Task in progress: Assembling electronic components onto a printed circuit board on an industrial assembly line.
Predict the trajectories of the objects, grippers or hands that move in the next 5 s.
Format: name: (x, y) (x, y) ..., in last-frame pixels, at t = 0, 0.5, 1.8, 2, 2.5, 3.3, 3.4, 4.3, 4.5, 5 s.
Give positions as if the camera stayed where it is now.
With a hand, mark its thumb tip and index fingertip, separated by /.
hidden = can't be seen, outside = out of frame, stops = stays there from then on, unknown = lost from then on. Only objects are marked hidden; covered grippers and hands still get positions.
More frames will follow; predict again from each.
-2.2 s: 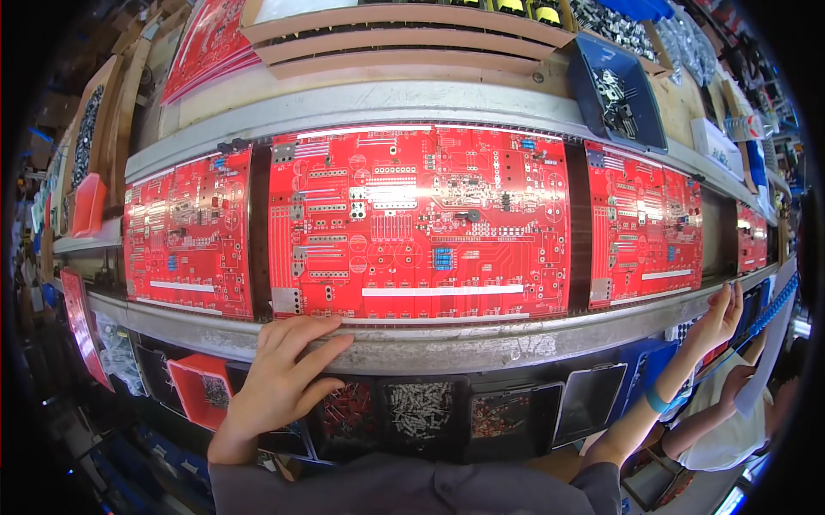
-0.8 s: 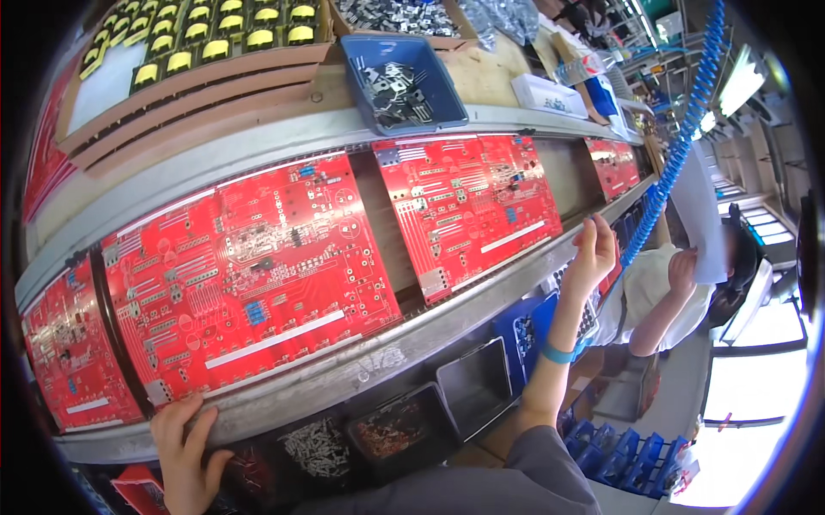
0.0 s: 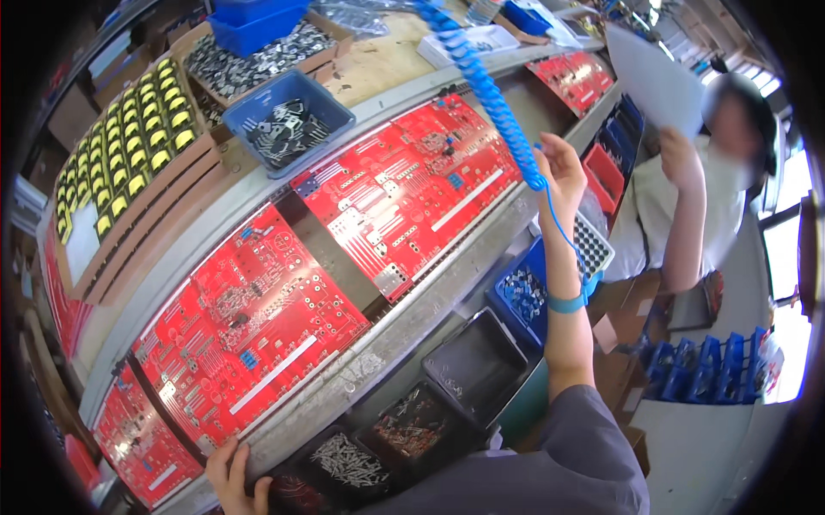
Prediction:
small blue electronic component: (538, 145) (543, 144) hidden hidden hidden hidden hidden (258, 286) stops
left hand: (263, 475)/(243, 443) (255, 471)/(239, 442) (242, 487)/(219, 460) (242, 491)/(218, 459) (240, 494)/(216, 461) (268, 468)/(239, 447) (270, 465)/(240, 444) (298, 478)/(253, 442) unknown
right hand: (531, 150)/(539, 135) (540, 149)/(548, 130) (469, 425)/(466, 410) (458, 430)/(458, 415) (444, 436)/(445, 423) (462, 361)/(438, 350) (459, 355)/(436, 347) (265, 288)/(258, 282) stops

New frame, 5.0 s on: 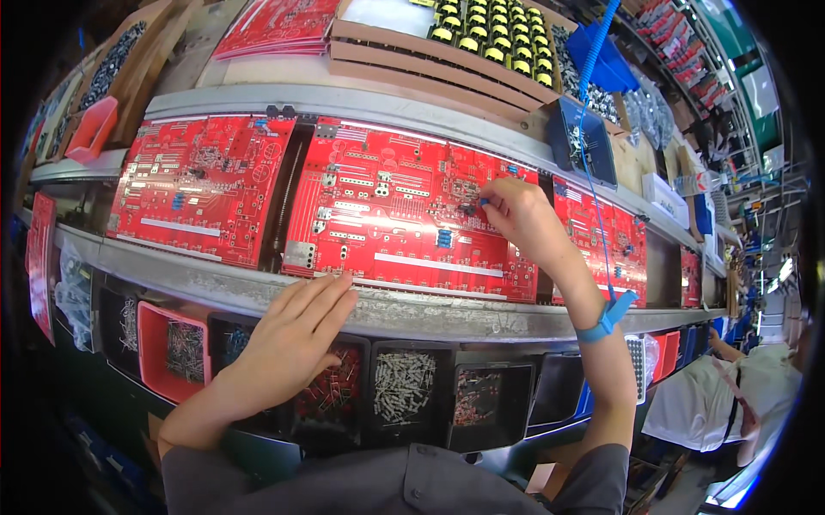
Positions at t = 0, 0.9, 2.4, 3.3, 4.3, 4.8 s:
small blue electronic component: (485, 202) (485, 200) (494, 215) (494, 329) (502, 331) (511, 324)
left hand: (332, 365)/(353, 296) (343, 355)/(361, 293) (333, 364)/(354, 298) (475, 343)/(477, 329) (490, 336)/(490, 336) (502, 325)/(499, 325)
right hand: (488, 208)/(485, 198) (492, 208)/(490, 199) (497, 222)/(493, 209) (501, 336)/(498, 319) (500, 340)/(502, 324) (506, 332)/(517, 321)

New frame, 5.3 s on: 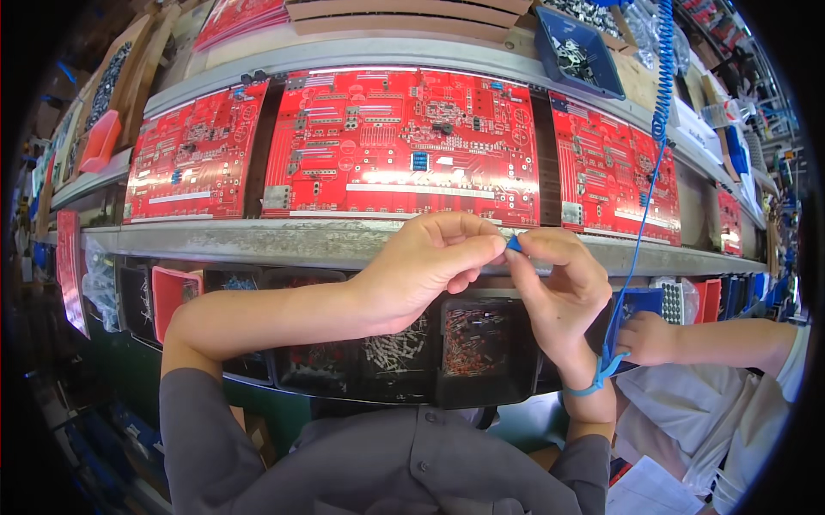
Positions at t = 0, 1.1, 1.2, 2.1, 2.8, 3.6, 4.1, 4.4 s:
small blue electronic component: (513, 243) (498, 250) (498, 250) (505, 245) (509, 245) (498, 251) (498, 244) (497, 162)
left hand: (494, 242)/(498, 245) (475, 249)/(484, 242) (476, 251)/(484, 242) (489, 246)/(491, 248) (493, 240)/(495, 245) (490, 247)/(489, 264) (343, 290)/(359, 221) (308, 298)/(313, 224)
right hand: (507, 256)/(521, 240) (496, 265)/(500, 241) (498, 266)/(500, 241) (502, 260)/(510, 239) (506, 257)/(519, 238) (498, 264)/(505, 246) (498, 256)/(503, 235) (509, 176)/(504, 156)

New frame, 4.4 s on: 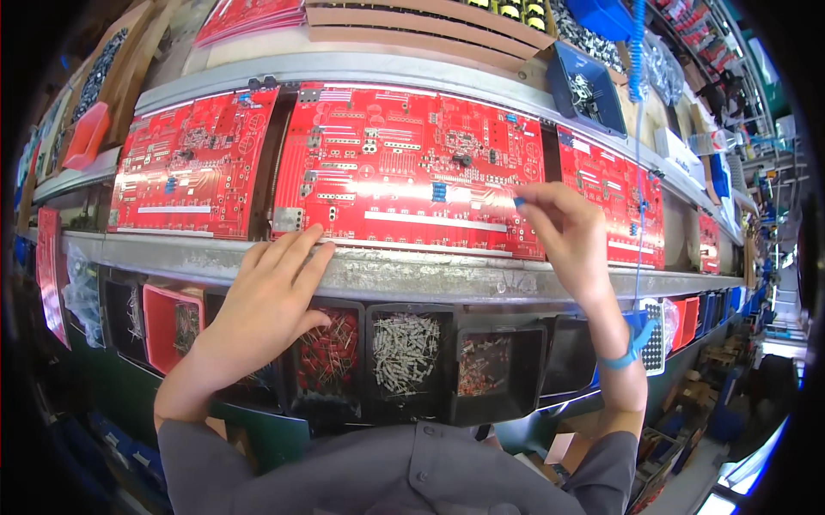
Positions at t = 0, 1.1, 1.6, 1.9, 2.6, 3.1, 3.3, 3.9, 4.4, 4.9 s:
small blue electronic component: (520, 201) (482, 152) stops
small blue electronic component: hidden hidden hidden hidden hidden hidden hidden hidden (613, 343) (548, 303)
right hand: (524, 211)/(521, 192) (493, 155)/(489, 146) (492, 155)/(487, 148) (491, 155)/(488, 149) (499, 161)/(488, 137) (646, 323)/(646, 318) (634, 342)/(634, 338) (603, 343)/(604, 336) (610, 347)/(612, 339) (642, 341)/(644, 334)

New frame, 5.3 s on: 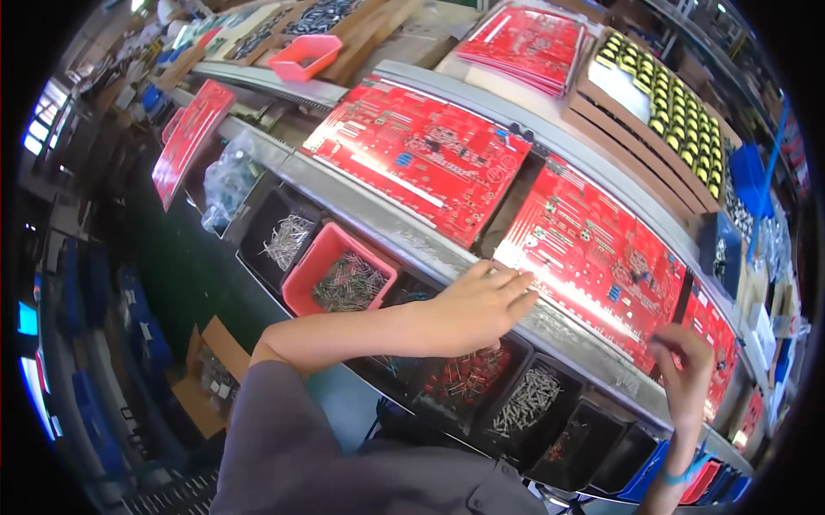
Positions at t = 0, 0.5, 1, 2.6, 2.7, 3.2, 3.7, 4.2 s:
small blue electronic component: (601, 318) (513, 170) (459, 139) (450, 143) stops
left hand: (492, 340)/(531, 293) (505, 329)/(539, 290) (510, 330)/(542, 293) (513, 330)/(541, 293) unknown
right hand: (654, 348)/(656, 335) (522, 177)/(517, 164) (468, 141)/(465, 135) (459, 145)/(460, 140) (458, 145)/(459, 140) (517, 201)/(511, 190) (634, 418)/(636, 396) (639, 447)/(680, 431)

